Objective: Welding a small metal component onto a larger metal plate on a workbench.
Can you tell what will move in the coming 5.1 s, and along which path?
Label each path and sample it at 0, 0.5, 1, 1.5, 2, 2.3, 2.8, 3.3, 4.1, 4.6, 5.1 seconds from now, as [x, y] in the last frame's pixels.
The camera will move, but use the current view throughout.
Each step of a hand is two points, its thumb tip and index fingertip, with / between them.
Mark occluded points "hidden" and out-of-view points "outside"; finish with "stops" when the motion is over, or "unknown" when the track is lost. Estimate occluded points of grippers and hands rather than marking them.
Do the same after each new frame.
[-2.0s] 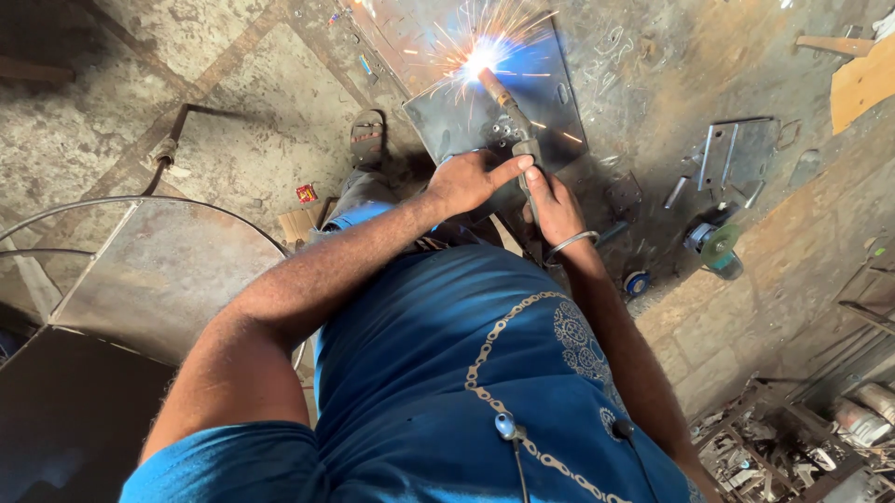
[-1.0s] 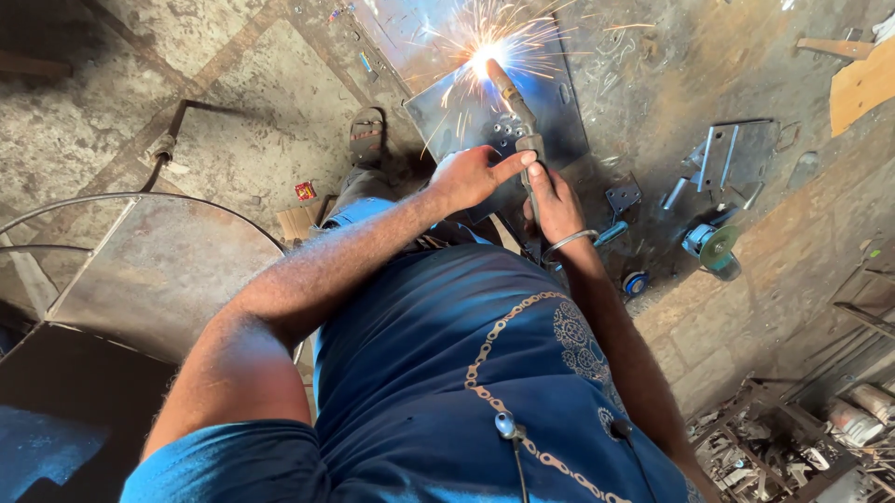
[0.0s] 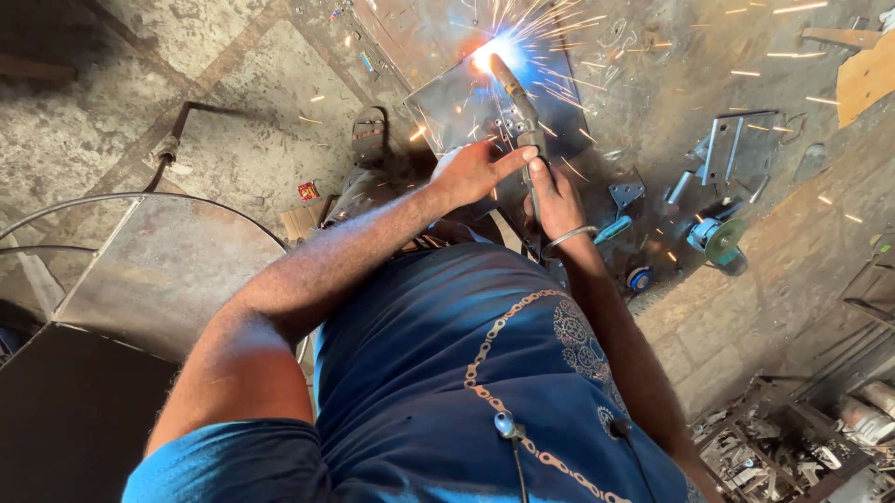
MIG welding torch: [531, 133] [532, 131] [582, 154] [559, 150] [547, 149] [540, 154] [536, 139] stops
left hand: [530, 155]/[495, 172] [530, 152]/[496, 166] [529, 169]/[499, 175] [525, 175]/[494, 176] [519, 178]/[506, 182] [532, 152]/[510, 163] [539, 152]/[525, 153] [539, 148]/[532, 156] [536, 150]/[533, 156] [537, 152]/[532, 153] [537, 153]/[523, 154]
right hand: [538, 161]/[526, 181] [539, 159]/[525, 177] [587, 188]/[569, 195] [561, 185]/[543, 192] [556, 174]/[545, 191] [553, 178]/[544, 200] [549, 165]/[541, 183] stops

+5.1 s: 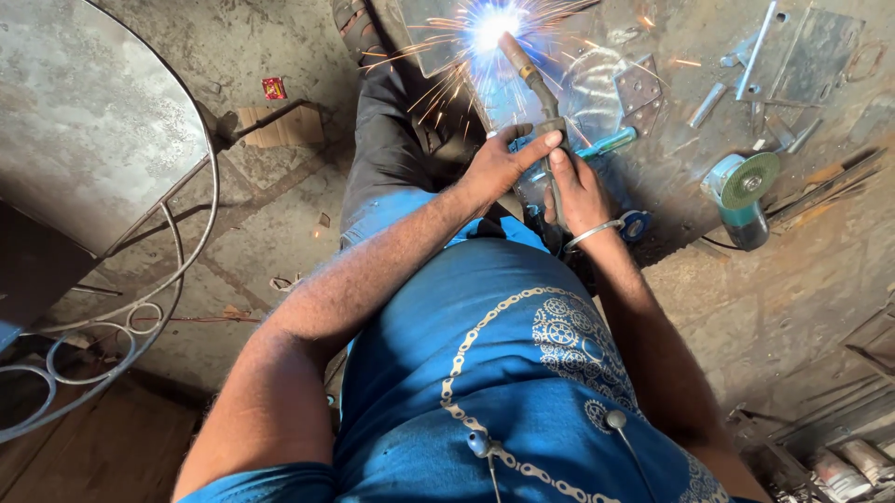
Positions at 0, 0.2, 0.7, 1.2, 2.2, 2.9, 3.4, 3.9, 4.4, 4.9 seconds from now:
MIG welding torch: [551, 119] [552, 118] [552, 118] [554, 114] [554, 111] [555, 110] [557, 111] [559, 111] [540, 124] [520, 117]
left hand: [552, 141]/[534, 131] [552, 139]/[533, 131] [551, 140]/[538, 132] [554, 136]/[540, 133] [553, 132]/[542, 129] [554, 133]/[535, 130] [558, 133]/[545, 130] [559, 133]/[544, 135] [544, 142]/[527, 141] [523, 124]/[507, 124]
right hand: [558, 152]/[542, 170] [558, 151]/[542, 170] [557, 151]/[543, 168] [560, 149]/[546, 167] [559, 146]/[544, 164] [561, 146]/[547, 161] [563, 146]/[548, 163] [564, 146]/[548, 163] [547, 154]/[540, 172] [528, 139]/[513, 151]

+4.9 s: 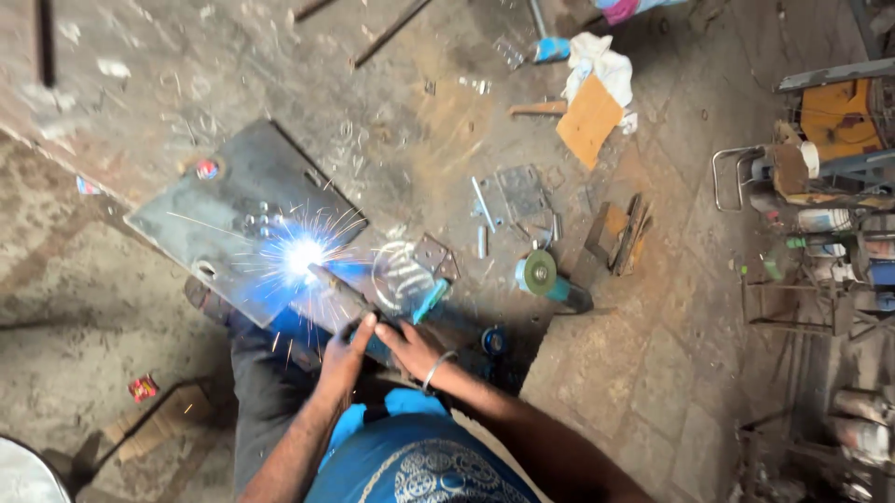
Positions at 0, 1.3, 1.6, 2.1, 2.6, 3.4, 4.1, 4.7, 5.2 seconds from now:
MIG welding torch: [369, 313] [370, 312] [372, 302] [377, 281] [379, 281] [382, 284] [385, 268] stops
left hand: [370, 318]/[369, 319] [371, 322]/[369, 325] [372, 315]/[372, 316] [380, 296]/[378, 297] [380, 295]/[380, 295] [387, 298]/[385, 299] [384, 283]/[384, 288] stops
right hand: [379, 326]/[382, 336] [380, 332]/[385, 345] [381, 322]/[384, 329] [394, 302]/[398, 316] [394, 302]/[398, 317] [400, 304]/[405, 319] [398, 291]/[400, 302] stops

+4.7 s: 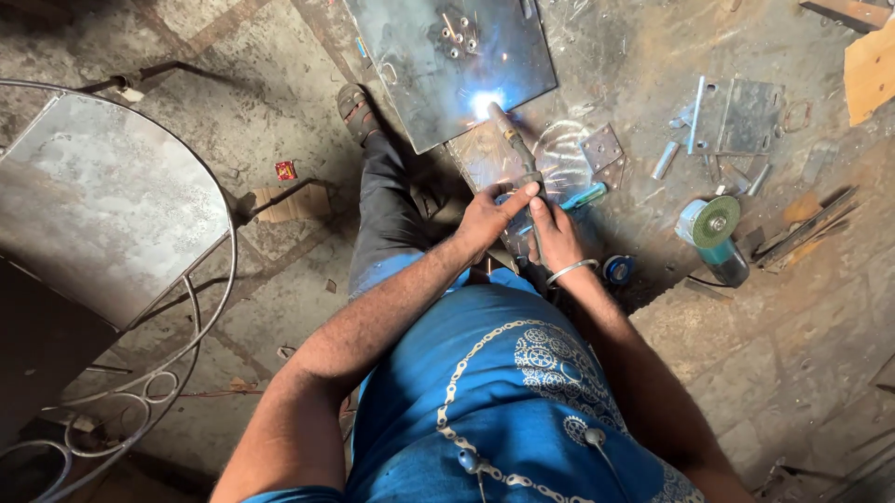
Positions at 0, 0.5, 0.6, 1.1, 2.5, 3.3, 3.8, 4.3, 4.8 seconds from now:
MIG welding torch: [531, 172] [533, 171] [533, 171] [534, 173] [481, 203] [441, 190] [406, 173] [402, 161] [440, 149]
left hand: [531, 190]/[513, 190] [533, 189]/[515, 190] [533, 189]/[515, 191] [535, 193]/[517, 193] [482, 215]/[471, 212] [440, 195]/[433, 193] [401, 173]/[397, 178] [377, 151]/[374, 171] [396, 123]/[389, 143]
right hand: [536, 202]/[528, 218] [539, 201]/[531, 219] [539, 201]/[531, 219] [540, 202]/[531, 222] [484, 228]/[484, 238] [447, 209]/[445, 220] [409, 191]/[415, 203] [399, 179]/[408, 188] [437, 168]/[436, 179]

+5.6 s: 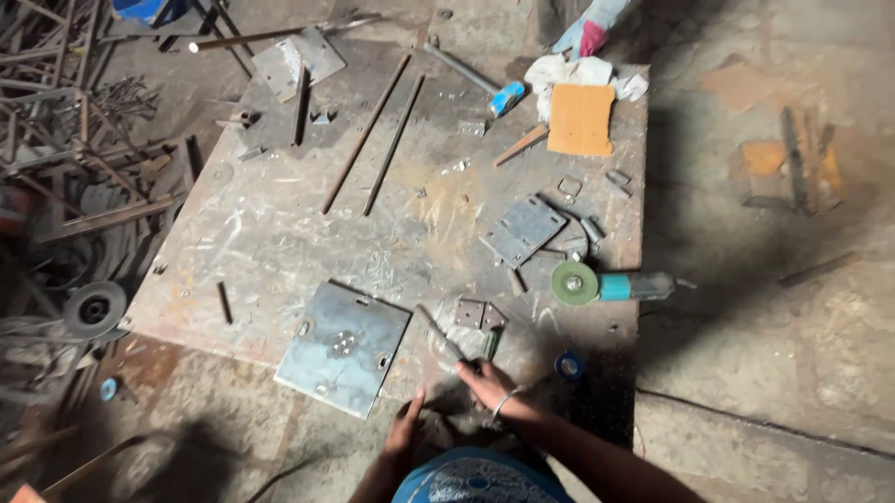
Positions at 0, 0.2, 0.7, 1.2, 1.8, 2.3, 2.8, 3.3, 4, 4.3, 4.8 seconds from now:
MIG welding torch: [460, 356] [458, 374] [476, 309] [524, 324] [538, 337] [539, 331] stops
left hand: [420, 393]/[430, 400] [431, 377]/[443, 386] [441, 328]/[454, 315] [523, 344]/[526, 334] [540, 351]/[548, 348] [540, 348]/[546, 342] stops
right hand: [459, 364]/[469, 377] [455, 384]/[468, 382] [484, 323]/[493, 322] [544, 346]/[552, 341] [555, 353]/[572, 355] [559, 346]/[579, 352] stops

